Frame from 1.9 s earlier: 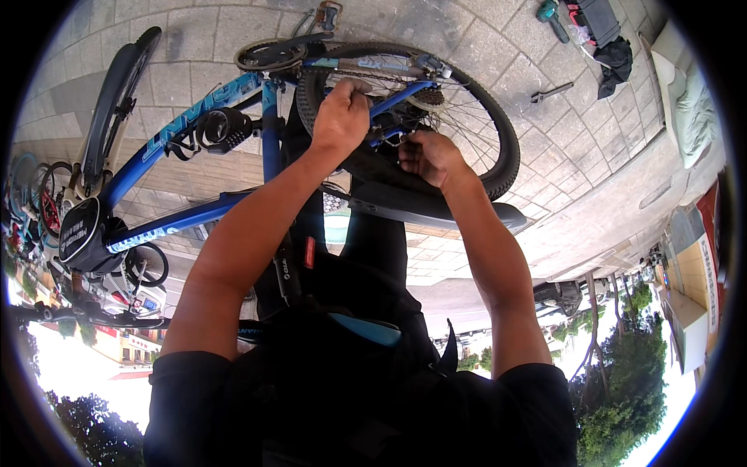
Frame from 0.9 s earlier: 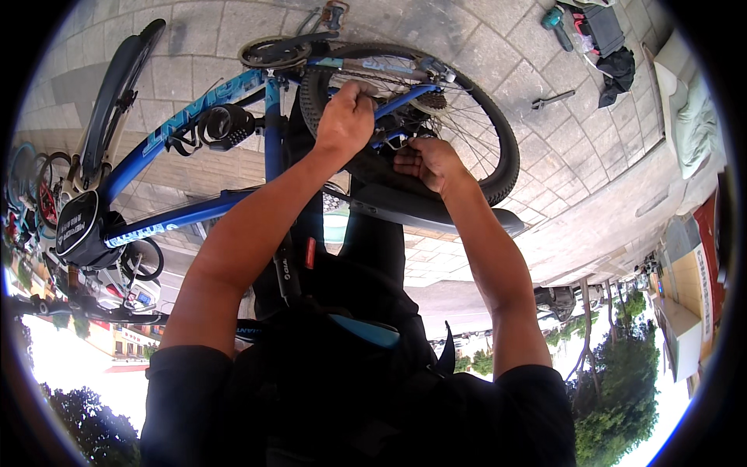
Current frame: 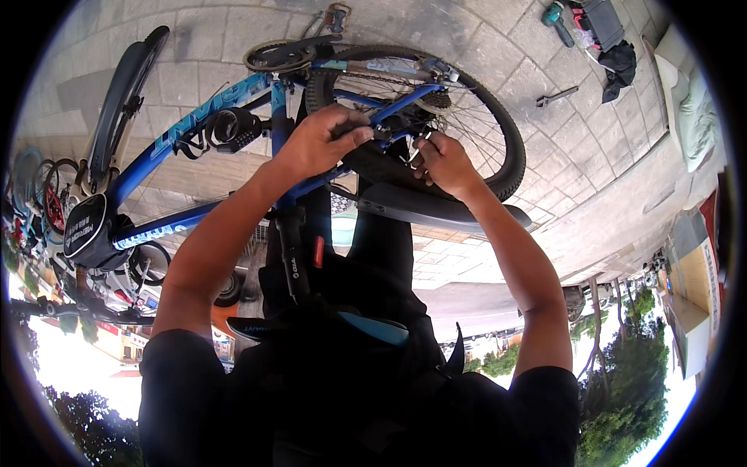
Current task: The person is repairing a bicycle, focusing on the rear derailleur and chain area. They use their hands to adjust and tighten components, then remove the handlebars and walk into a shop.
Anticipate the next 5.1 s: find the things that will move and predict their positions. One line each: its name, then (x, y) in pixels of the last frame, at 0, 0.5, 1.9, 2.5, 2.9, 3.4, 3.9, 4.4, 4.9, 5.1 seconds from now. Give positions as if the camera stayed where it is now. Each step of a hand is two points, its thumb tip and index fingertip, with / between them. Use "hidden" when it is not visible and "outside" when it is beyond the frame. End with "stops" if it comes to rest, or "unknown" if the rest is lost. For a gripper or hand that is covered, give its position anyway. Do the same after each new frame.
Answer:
silver L-shaped hex key: (418, 145) (407, 144) (384, 142) (406, 146) (404, 144) (403, 145) (407, 144) stops
left hand: (366, 135)/(362, 123) (360, 152)/(355, 138) stops
right hand: (419, 145)/(418, 153) (420, 134)/(412, 142) (398, 171)/(393, 164) (418, 133)/(411, 143) (416, 138)/(409, 143) (413, 140)/(408, 143) (391, 174)/(392, 171) (418, 135)/(411, 142) stops

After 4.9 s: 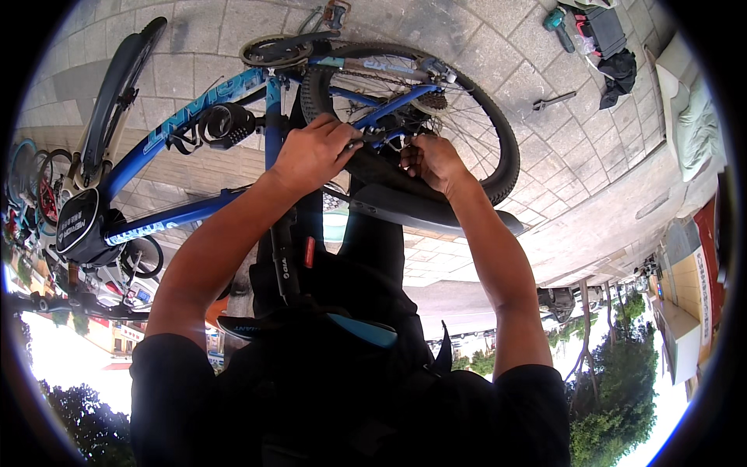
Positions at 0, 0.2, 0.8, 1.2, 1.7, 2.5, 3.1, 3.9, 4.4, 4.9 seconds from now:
right hand: (412, 138)/(406, 143) (412, 137)/(406, 143) (412, 136)/(406, 142) (413, 139)/(406, 143) (406, 140)/(395, 144) (384, 175)/(380, 168) (408, 146)/(408, 148) (410, 140)/(403, 145) (405, 139)/(402, 144) (382, 177)/(382, 175)

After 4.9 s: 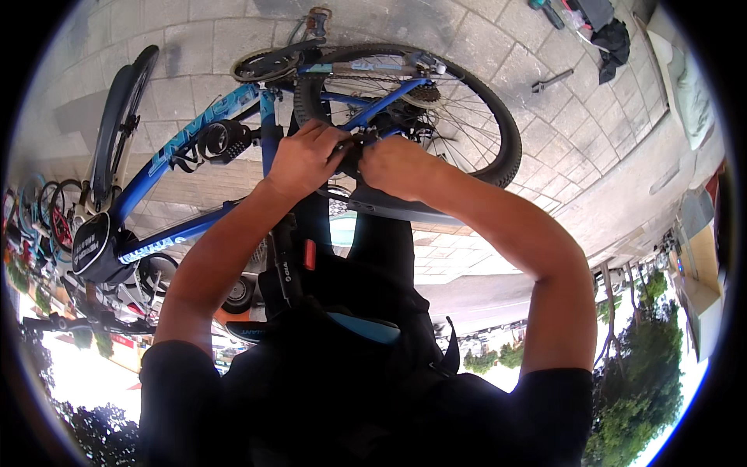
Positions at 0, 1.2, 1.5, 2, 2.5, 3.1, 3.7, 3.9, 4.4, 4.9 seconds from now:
right hand: (380, 175)/(379, 173) (402, 135)/(396, 139) (382, 165)/(381, 162) (403, 133)/(400, 138) (412, 130)/(405, 134) (415, 131)/(406, 134) (413, 131)/(406, 135) (413, 133)/(406, 137) (409, 132)/(405, 135) (383, 172)/(385, 169)

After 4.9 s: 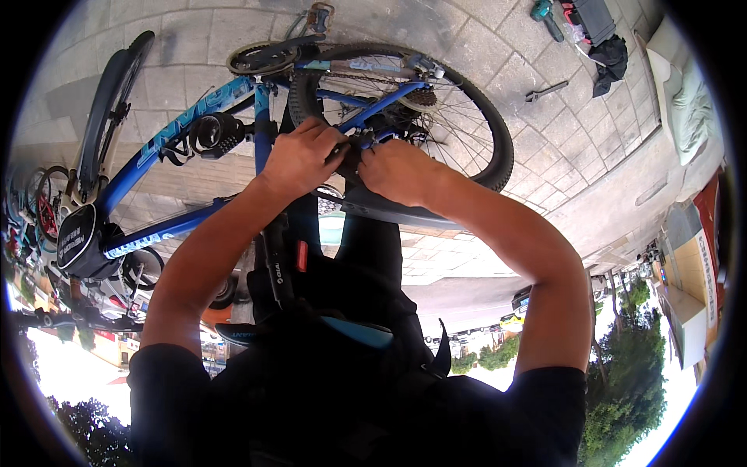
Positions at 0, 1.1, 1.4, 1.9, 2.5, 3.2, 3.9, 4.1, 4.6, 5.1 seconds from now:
right hand: (378, 174)/(379, 171) (404, 136)/(398, 142) (405, 133)/(399, 137) (402, 138)/(399, 142) (374, 182)/(367, 175) (412, 133)/(405, 141) (409, 135)/(404, 140) (409, 136)/(402, 142) (369, 183)/(365, 178) (397, 152)/(399, 151)

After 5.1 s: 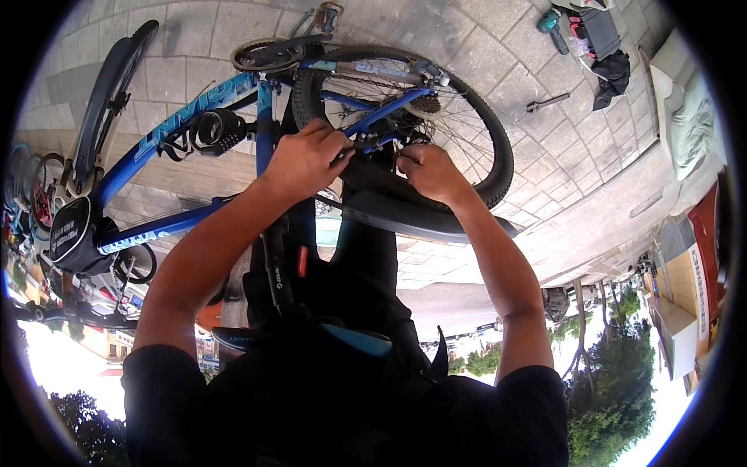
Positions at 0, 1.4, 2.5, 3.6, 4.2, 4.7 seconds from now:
right hand: (400, 159)/(402, 158) (389, 159)/(391, 170) (397, 173)/(401, 175) (401, 175)/(405, 183) (408, 188)/(404, 174) (408, 176)/(411, 173)

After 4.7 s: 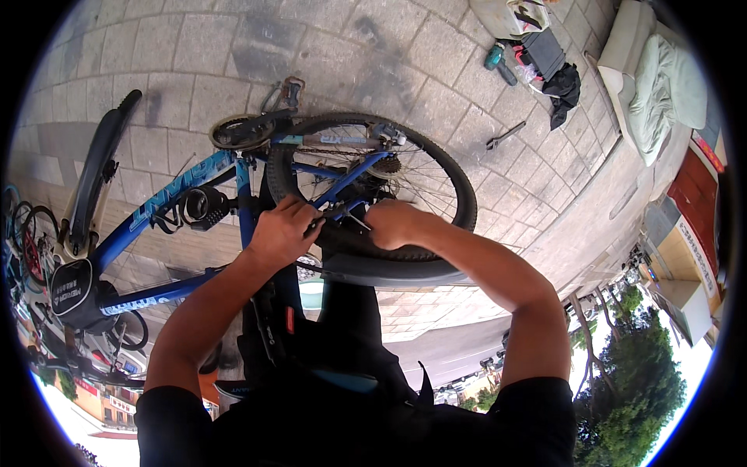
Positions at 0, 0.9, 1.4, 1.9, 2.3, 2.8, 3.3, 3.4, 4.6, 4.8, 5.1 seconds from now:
right hand: (377, 235)/(379, 232) (378, 246)/(377, 233) (379, 238)/(379, 232) (370, 242)/(378, 248) (382, 239)/(383, 233) (384, 242)/(382, 234) (368, 228)/(372, 230) (372, 224)/(377, 225) (385, 235)/(384, 223) stops

